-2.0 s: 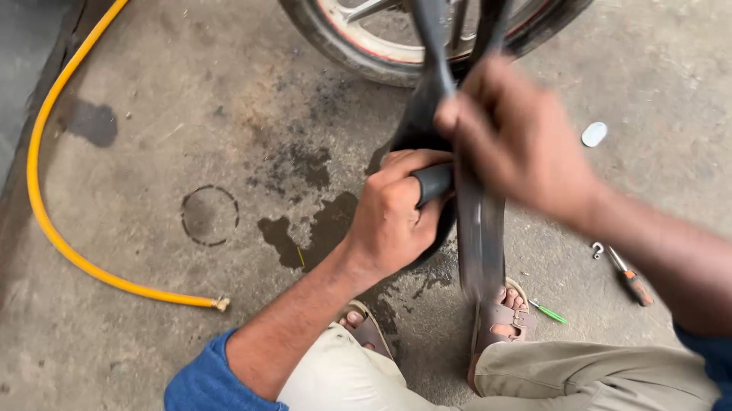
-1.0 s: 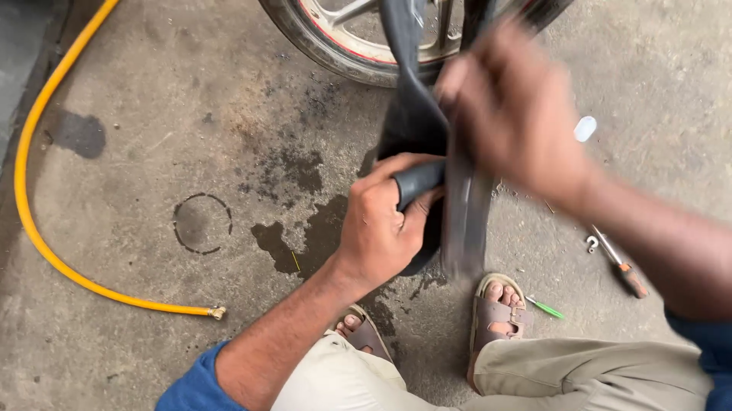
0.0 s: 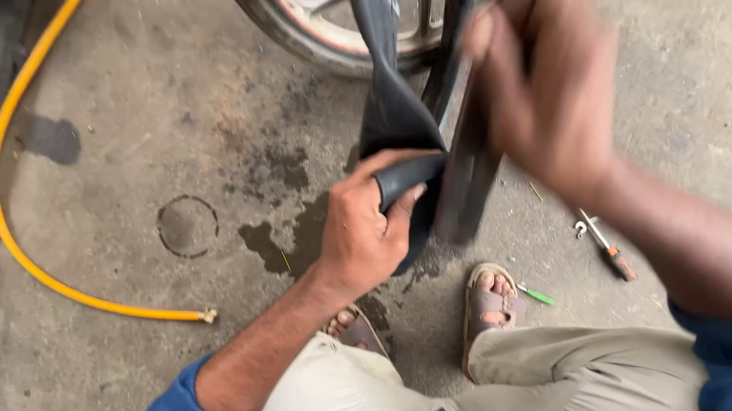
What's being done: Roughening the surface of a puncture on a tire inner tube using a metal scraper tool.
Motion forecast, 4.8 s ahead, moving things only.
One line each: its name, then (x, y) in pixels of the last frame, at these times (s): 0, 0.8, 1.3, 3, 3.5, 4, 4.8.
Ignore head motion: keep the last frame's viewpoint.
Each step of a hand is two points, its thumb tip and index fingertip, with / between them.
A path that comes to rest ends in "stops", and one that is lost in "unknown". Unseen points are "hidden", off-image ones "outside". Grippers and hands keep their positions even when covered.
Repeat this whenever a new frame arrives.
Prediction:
black rubber inner tube: (398, 120) (405, 120) (395, 145) (383, 87) (389, 90) (389, 77) (414, 133)
long flat metal scraper: (478, 131) (469, 116) (460, 204) hidden (668, 257) (571, 234) (533, 252)
left hand: (418, 182)/(429, 159) (421, 188)/(437, 168) (413, 205)/(427, 189) (423, 163)/(436, 133) (429, 171)/(443, 133) (419, 186)/(423, 114) (431, 230)/(437, 230)
right hand: (457, 50)/(470, 62) (430, 35)/(448, 55) (389, 86)/(414, 80) unknown

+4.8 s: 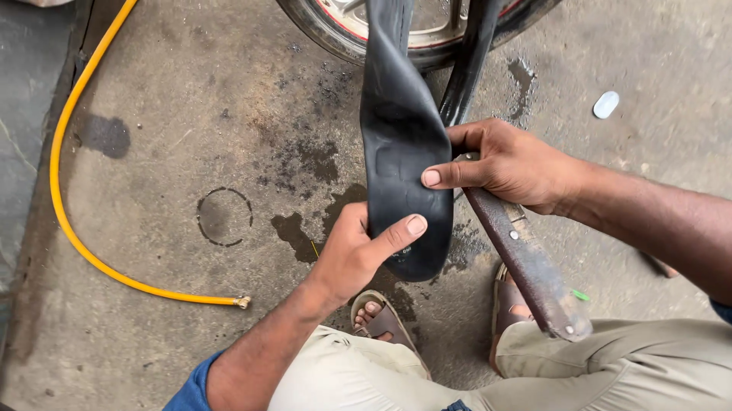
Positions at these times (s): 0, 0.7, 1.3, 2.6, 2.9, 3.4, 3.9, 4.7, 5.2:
black rubber inner tube: (403, 131) (412, 130) (403, 129) (416, 127) (419, 128) (452, 153) (445, 103) (395, 106) (364, 141)
long flat metal scraper: (520, 245) (510, 243) (496, 245) (528, 253) (505, 271) (524, 268) (511, 248) (520, 214) (424, 159)
left hand: (416, 224)/(428, 224) (429, 245)/(433, 222) (418, 215)/(418, 209) (388, 223)/(400, 112) (414, 244)/(389, 104) (472, 248)/(461, 125) (461, 207)/(464, 149) (422, 164)/(411, 146) (402, 149)/(391, 135)
right hand: (430, 178)/(413, 162) (435, 196)/(412, 162) (424, 193)/(408, 171) (443, 202)/(416, 136) (430, 207)/(421, 217) (447, 218)/(450, 228) (446, 202)/(433, 192) (445, 129)/(462, 125) (329, 38)/(362, 71)

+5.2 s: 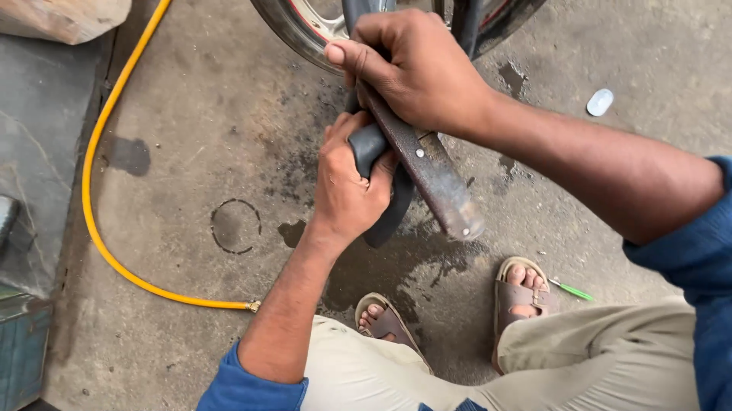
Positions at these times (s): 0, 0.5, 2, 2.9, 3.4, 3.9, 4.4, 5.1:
black rubber inner tube: (366, 143) (392, 143) (410, 87) (387, 140) (395, 144) (383, 96) (382, 93) (410, 139)
long flat metal scraper: (419, 154) (449, 145) (482, 106) (449, 161) (433, 146) (422, 76) (432, 109) (453, 174)
left hand: (401, 147)/(390, 135) (424, 155)/(419, 149) (442, 164)/(443, 140) (420, 146)/(418, 140) (423, 155)/(424, 147) (421, 150)/(421, 143) (416, 147)/(417, 140) (434, 148)/(433, 137)
right hand: (327, 54)/(360, 80) (361, 53)/(388, 79) outside/(432, 30) (354, 89)/(380, 84) (349, 49)/(373, 41) outside (361, 18)/(383, 15) (368, 98)/(379, 80)

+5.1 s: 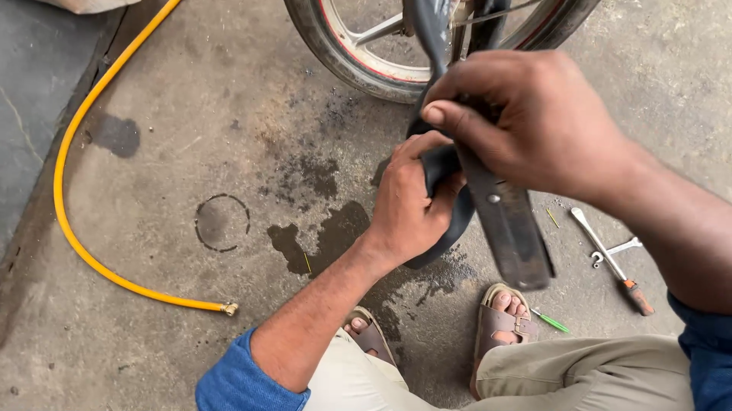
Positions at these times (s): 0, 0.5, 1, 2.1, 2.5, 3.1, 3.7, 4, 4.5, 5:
black rubber inner tube: (439, 162) (432, 161) (430, 109) (438, 106) (442, 101) (440, 107) (453, 108) (432, 109) (407, 116) (420, 109)
long flat metal scraper: (496, 196) (490, 201) (476, 128) (485, 118) (498, 104) (508, 156) (524, 96) (585, 81) (467, 174) (483, 168)
left hand: (462, 174)/(460, 164) (459, 170)/(453, 172) (452, 176)/(456, 166) (444, 174)/(453, 162) (459, 171)/(464, 166) (459, 172)/(468, 159) (458, 186)/(465, 172) (445, 167)/(442, 150) (432, 160)/(436, 143) (446, 159)/(451, 152)
right hand: (430, 115)/(439, 101) (433, 116)/(440, 106) (431, 34)/(435, 30) (437, 13)/(449, 17) outside (465, 48)/(472, 55) outside outside (421, 76)/(441, 95) (446, 41)/(456, 65)

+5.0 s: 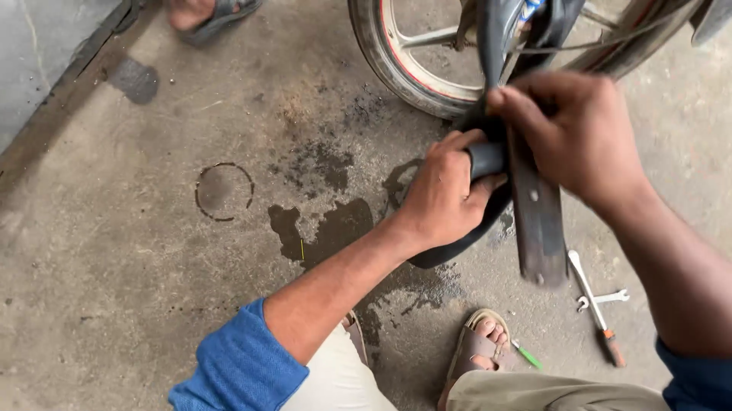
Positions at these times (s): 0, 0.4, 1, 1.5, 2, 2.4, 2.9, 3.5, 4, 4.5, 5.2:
black rubber inner tube: (480, 126) (484, 123) (484, 160) (494, 118) (483, 132) (486, 125) (467, 117) (459, 103) (484, 132) (480, 119) (459, 107)
long flat metal scraper: (534, 192) (545, 110) (553, 211) (552, 138) (563, 201) (592, 171) (535, 197) (538, 257) (578, 273) (527, 260) (570, 247)
left hand: (495, 178)/(502, 171) (489, 181)/(495, 170) (500, 183)/(509, 171) (497, 180)/(494, 168) (500, 182)/(500, 171) (494, 177)/(489, 163) (482, 169)/(473, 154) (463, 162)/(440, 94) (479, 247)/(471, 120) (476, 191)/(476, 167) (457, 155)/(454, 149)
right hand: (527, 66)/(527, 91) (519, 51)/(531, 66) (512, 82)/(520, 92) (513, 42)/(531, 59) (517, 70)/(518, 83) (568, 51)/(558, 80) (506, 102)/(513, 112) (465, 189)/(453, 198) (479, 217)/(502, 241) (467, 196)/(461, 204) (511, 170)/(500, 172)

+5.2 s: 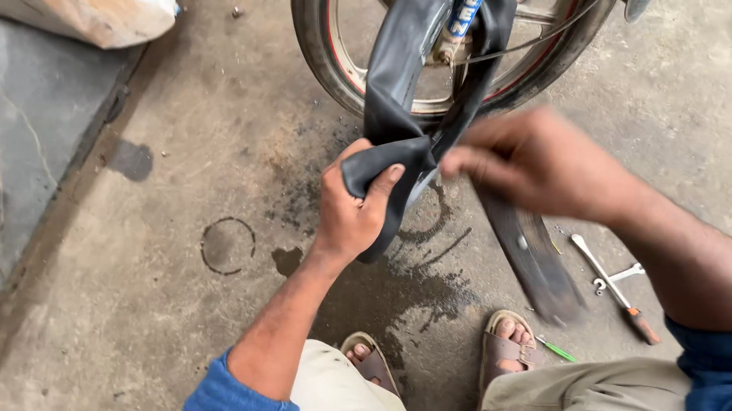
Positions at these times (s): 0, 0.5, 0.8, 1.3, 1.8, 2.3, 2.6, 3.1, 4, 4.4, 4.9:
black rubber inner tube: (395, 123) (416, 133) (415, 133) (416, 133) (406, 134) (402, 133) (399, 132) (417, 152) (427, 143) (419, 135) (424, 137)
long flat metal scraper: (522, 240) (471, 172) (471, 180) (510, 106) (554, 167) (518, 158) (473, 200) (477, 197) (516, 158) (469, 169) (481, 174)
left hand: (402, 168)/(400, 163) (437, 186)/(432, 170) (437, 190)/(431, 172) (435, 188)/(433, 174) (416, 175)/(421, 169) (418, 177)/(421, 169) (426, 179)/(424, 169) (443, 195)/(438, 179) (446, 200)/(446, 188) (443, 191)/(441, 184) (443, 193)/(443, 179)
right hand: (447, 175)/(446, 177) (434, 78)/(433, 107) (434, 90)/(433, 101) (526, 16)/(511, 37) (537, 108)/(534, 135) (505, 102)/(512, 114) (430, 113)/(428, 141) (415, 112)/(425, 124) (498, 48)/(521, 56) (443, 76)/(454, 82) (448, 69)/(473, 78)

